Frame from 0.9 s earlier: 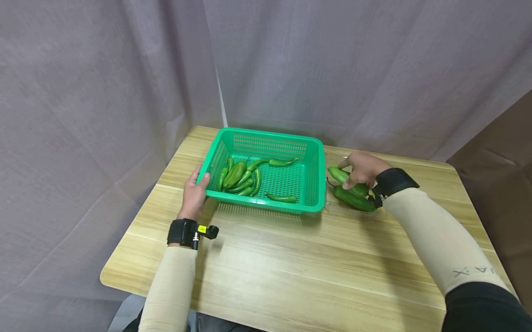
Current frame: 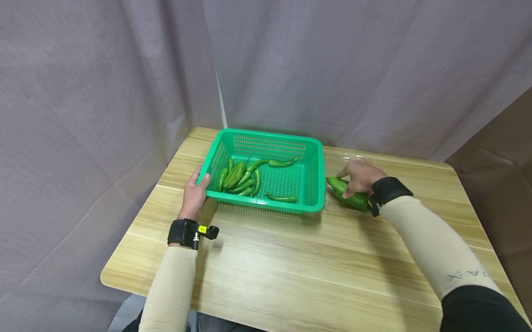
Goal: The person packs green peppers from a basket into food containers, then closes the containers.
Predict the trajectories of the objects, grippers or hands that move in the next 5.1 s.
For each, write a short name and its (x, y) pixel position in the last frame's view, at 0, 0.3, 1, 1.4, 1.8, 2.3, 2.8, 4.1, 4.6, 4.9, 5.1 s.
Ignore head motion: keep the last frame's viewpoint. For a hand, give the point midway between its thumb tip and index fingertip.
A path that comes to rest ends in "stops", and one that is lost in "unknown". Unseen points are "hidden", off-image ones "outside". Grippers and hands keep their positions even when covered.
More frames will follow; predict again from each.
right hand: (348, 187) (347, 189) (343, 191) (344, 192) (350, 190) (349, 189) (349, 195) (349, 194) (346, 167) (329, 156) (309, 153)

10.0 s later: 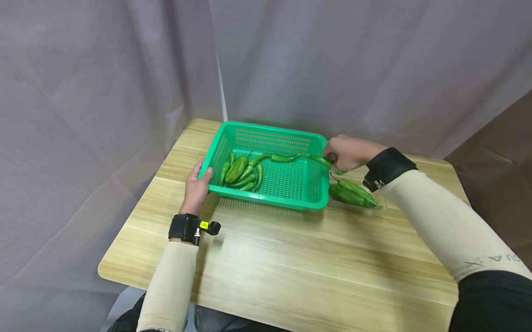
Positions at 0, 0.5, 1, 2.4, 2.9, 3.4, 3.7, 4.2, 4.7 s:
slender green pepper: (326, 163) (345, 167) (355, 170) (366, 182) (366, 189) (367, 193) (366, 194) hidden hidden
right hand: (342, 163) (363, 171) (372, 175) (376, 183) (374, 180) (373, 186) (372, 186) (368, 182) (335, 151)

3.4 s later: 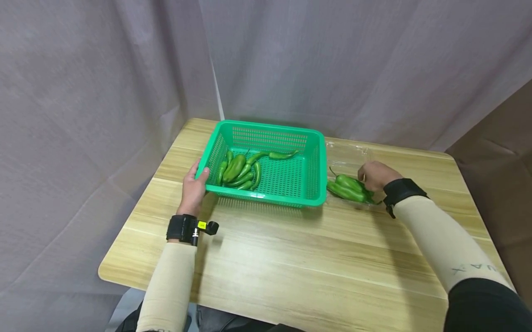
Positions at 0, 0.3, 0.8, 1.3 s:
right hand: (372, 182) (371, 181) (367, 178) (332, 147)

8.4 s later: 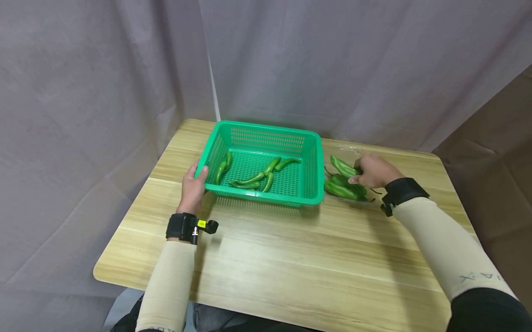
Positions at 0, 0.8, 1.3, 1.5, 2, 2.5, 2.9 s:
right hand: (359, 179) (359, 180) (358, 179) (358, 179) (358, 179) (355, 173) (332, 149)

